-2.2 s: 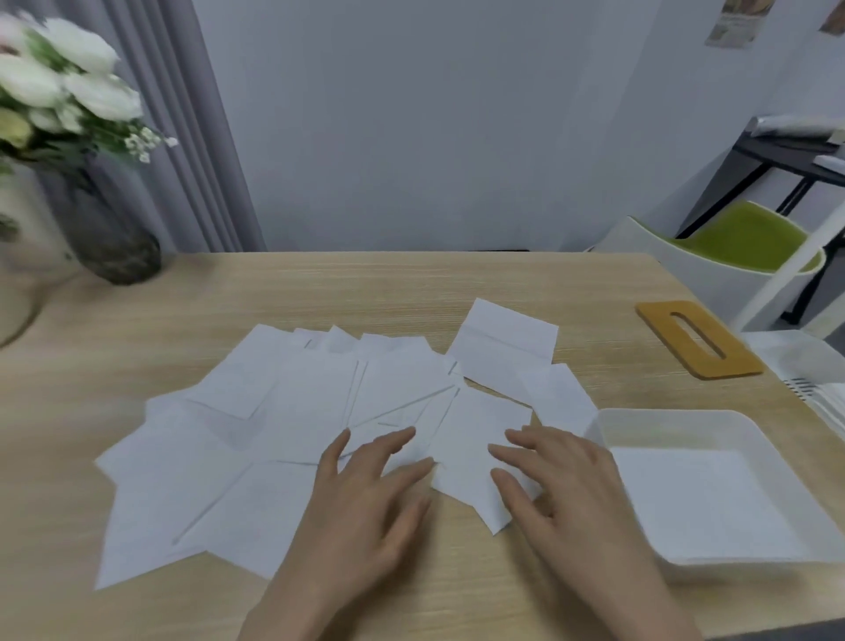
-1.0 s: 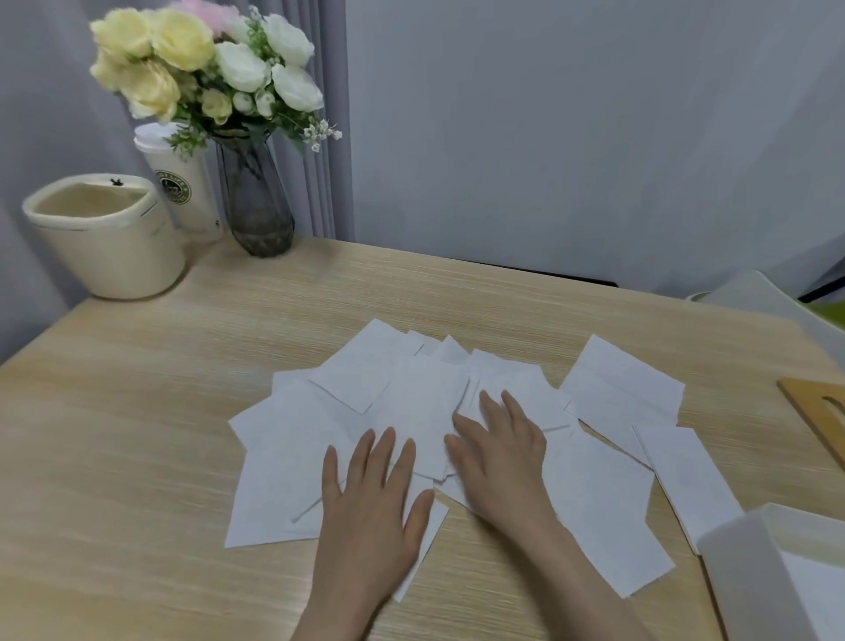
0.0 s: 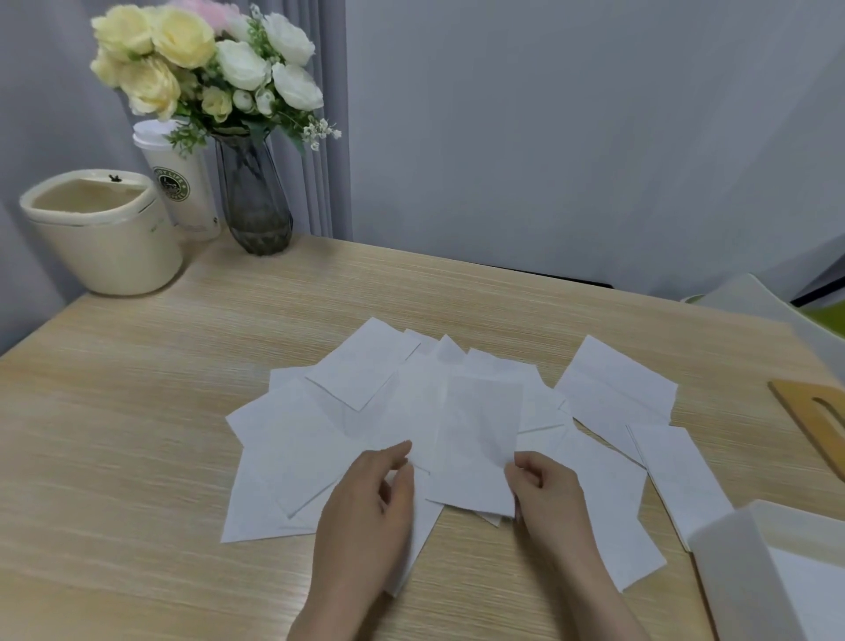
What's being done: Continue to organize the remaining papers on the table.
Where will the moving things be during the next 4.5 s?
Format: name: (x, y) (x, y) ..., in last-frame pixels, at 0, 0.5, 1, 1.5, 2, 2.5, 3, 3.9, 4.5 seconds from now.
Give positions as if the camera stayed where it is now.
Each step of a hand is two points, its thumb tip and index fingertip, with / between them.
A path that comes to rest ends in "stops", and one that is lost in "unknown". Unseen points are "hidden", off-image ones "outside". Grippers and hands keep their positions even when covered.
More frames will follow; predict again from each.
stack of white paper sheets: (477, 444) (450, 477) (412, 493) (403, 486) (403, 488) (412, 484) (387, 502) (411, 490) (409, 492)
white paper sheet: hidden hidden (432, 397) (432, 397) (441, 410) (518, 446) (450, 466) hidden hidden
left hand: (407, 465)/(419, 442) (407, 475)/(411, 457) (388, 486)/(400, 468) (378, 487)/(388, 458) (380, 484)/(386, 458) (395, 490)/(382, 438) (380, 476)/(392, 450) (376, 450)/(399, 442) (388, 484)/(383, 451)
right hand: (512, 472)/(526, 493) (486, 491)/(482, 512) (455, 498)/(442, 496) (462, 426)/(476, 402) (462, 434)/(470, 454) (550, 461)/(543, 473) (488, 470)/(475, 474) (451, 496)/(445, 472) (517, 441)/(508, 420)

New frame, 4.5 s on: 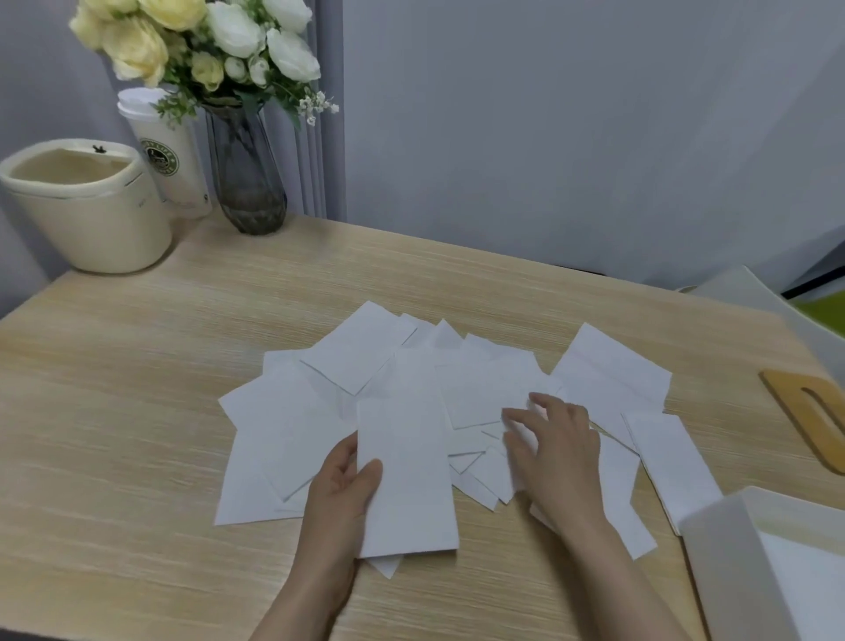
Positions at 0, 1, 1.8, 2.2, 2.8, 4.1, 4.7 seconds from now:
stack of white paper sheets: (405, 476) (408, 479) (410, 481) (411, 479) (413, 479) (449, 512) (459, 458)
white paper sheet: (488, 391) (490, 390) (520, 443) (526, 438) (416, 471) hidden hidden
left hand: (385, 468)/(380, 435) (389, 467)/(386, 438) (385, 468)/(388, 438) (384, 470)/(388, 438) (369, 442)/(390, 435) (412, 459)/(392, 422) (416, 456)/(399, 412)
right hand: (514, 427)/(504, 406) (522, 352)/(512, 361) (549, 456)/(542, 459) (562, 450)/(553, 455) (451, 483)/(450, 493) (480, 474)/(459, 442) (493, 471)/(516, 407)

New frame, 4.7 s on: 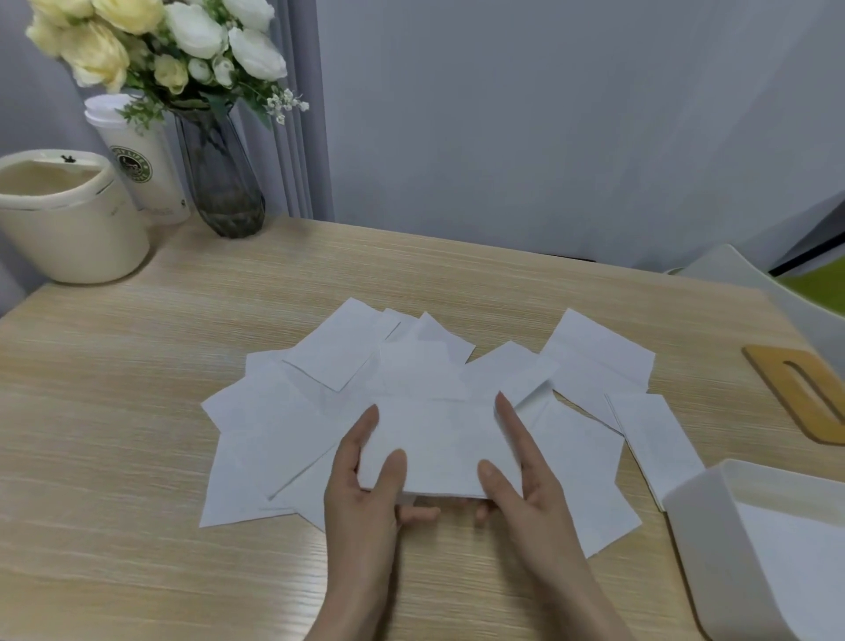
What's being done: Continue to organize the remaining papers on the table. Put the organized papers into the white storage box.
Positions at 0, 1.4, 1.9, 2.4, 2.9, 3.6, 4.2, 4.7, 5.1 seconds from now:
stack of white paper sheets: (440, 447) (755, 499) outside outside outside (832, 582) (815, 570) stops
left hand: (397, 448)/(378, 405) (720, 502)/(701, 445) (819, 567)/(793, 502) (814, 577)/(790, 556) outside/(808, 596) (843, 585)/(781, 596) (742, 550)/(760, 512) (541, 487)/(552, 463) (462, 471)/(471, 451)
right hand: (474, 458)/(494, 393) (834, 512)/(838, 486) outside outside outside outside/(843, 619) outside/(815, 537) (645, 478)/(614, 462) (533, 398)/(533, 400)

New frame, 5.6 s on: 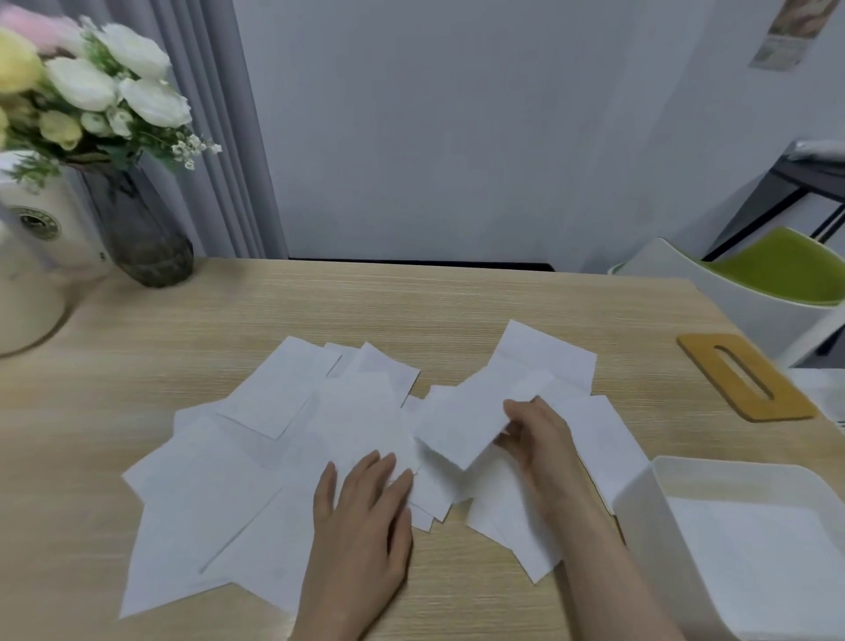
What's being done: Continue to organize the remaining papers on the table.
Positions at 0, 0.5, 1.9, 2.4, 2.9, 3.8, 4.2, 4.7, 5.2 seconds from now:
stack of white paper sheets: (481, 411) (496, 490) (340, 488) (339, 488) (339, 489) (372, 490) (374, 491) (362, 494) (376, 489)
white paper sheet: (362, 416) (362, 416) (360, 402) (406, 427) (441, 472) (449, 467) (473, 486) (399, 475) (369, 490)
left hand: (404, 512)/(412, 487) (403, 511)/(411, 487) (317, 495)/(310, 472) (310, 499)/(308, 469) (311, 498)/(311, 468) (344, 495)/(346, 471) (344, 494)/(345, 470) (331, 492)/(347, 470) (335, 483)/(344, 468)
right hand: (497, 402)/(487, 401) (520, 481)/(522, 482) (387, 432)/(396, 403) (438, 420)/(435, 426) (471, 464)/(476, 466) (455, 472)/(460, 449) (498, 477)/(493, 480) (426, 470)/(427, 484) (397, 472)/(398, 480)

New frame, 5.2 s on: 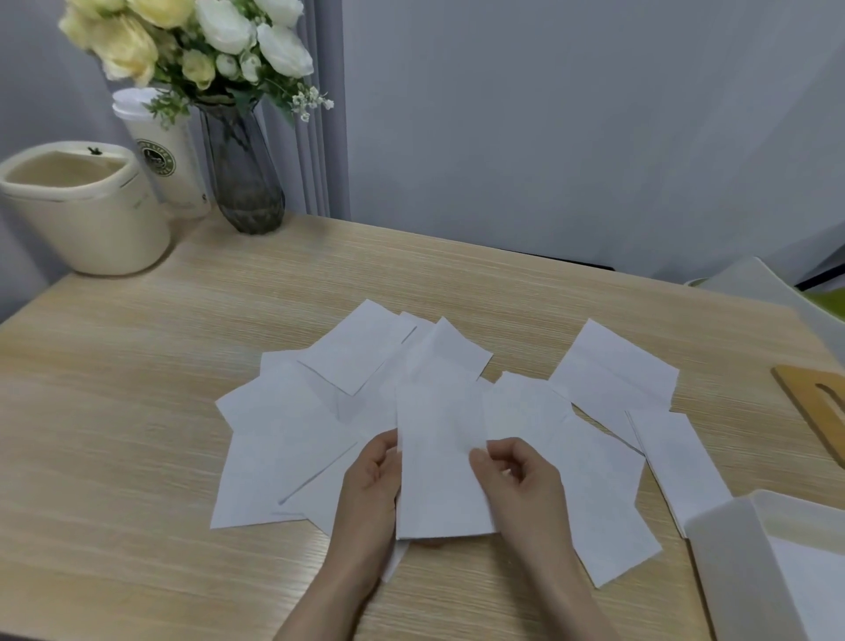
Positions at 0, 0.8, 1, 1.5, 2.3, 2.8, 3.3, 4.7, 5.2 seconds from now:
stack of white paper sheets: (444, 461) (448, 461) (447, 462) (446, 462) (433, 458) (446, 462) (446, 460) (461, 464) (462, 455)
white paper sheet: (507, 412) (507, 412) (507, 412) (516, 457) (513, 446) (452, 458) (446, 461) hidden hidden
left hand: (410, 447)/(419, 435) (426, 459)/(425, 442) (418, 464)/(423, 444) (419, 463)/(419, 441) (411, 454)/(426, 442) (413, 450)/(428, 439) (408, 453)/(428, 442) (444, 455)/(444, 430) (437, 450)/(432, 426)
right hand: (472, 449)/(473, 457) (477, 468)/(476, 472) (499, 461)/(499, 461) (524, 472)/(537, 454) (532, 453)/(533, 459) (483, 456)/(489, 463) (480, 463)/(487, 472) (476, 463)/(499, 419) (491, 478)/(485, 492)

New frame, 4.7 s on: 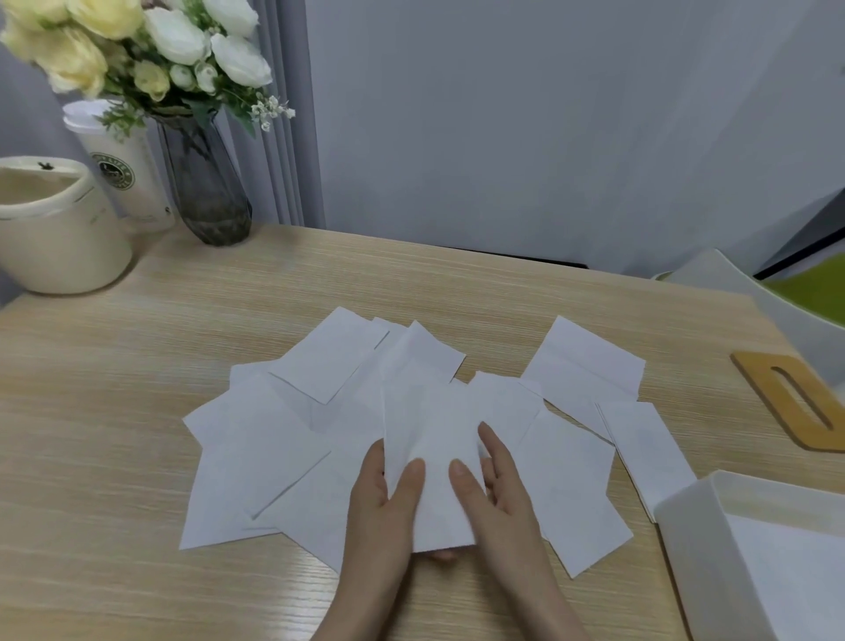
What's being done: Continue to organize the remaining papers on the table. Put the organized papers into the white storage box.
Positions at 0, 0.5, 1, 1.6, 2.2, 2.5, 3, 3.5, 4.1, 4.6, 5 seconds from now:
stack of white paper sheets: (434, 465) (435, 456) (451, 463) (473, 450) (588, 463) (730, 500) outside (834, 602) (836, 601) (826, 595) outside
left hand: (417, 457)/(416, 433) (409, 454)/(404, 430) (397, 455)/(390, 417) (412, 450)/(387, 390) (533, 465)/(538, 427) (672, 503)/(677, 460) (826, 585)/(818, 545) (800, 597)/(774, 594) outside/(788, 624) outside/(797, 610) outside/(841, 615)
right hand: (448, 464)/(470, 419) (463, 478)/(458, 492) (500, 456)/(488, 443) (524, 465)/(550, 400) (660, 477)/(657, 465) (825, 529)/(825, 511) outside outside outside/(823, 606) outside/(819, 608) outside/(834, 595)

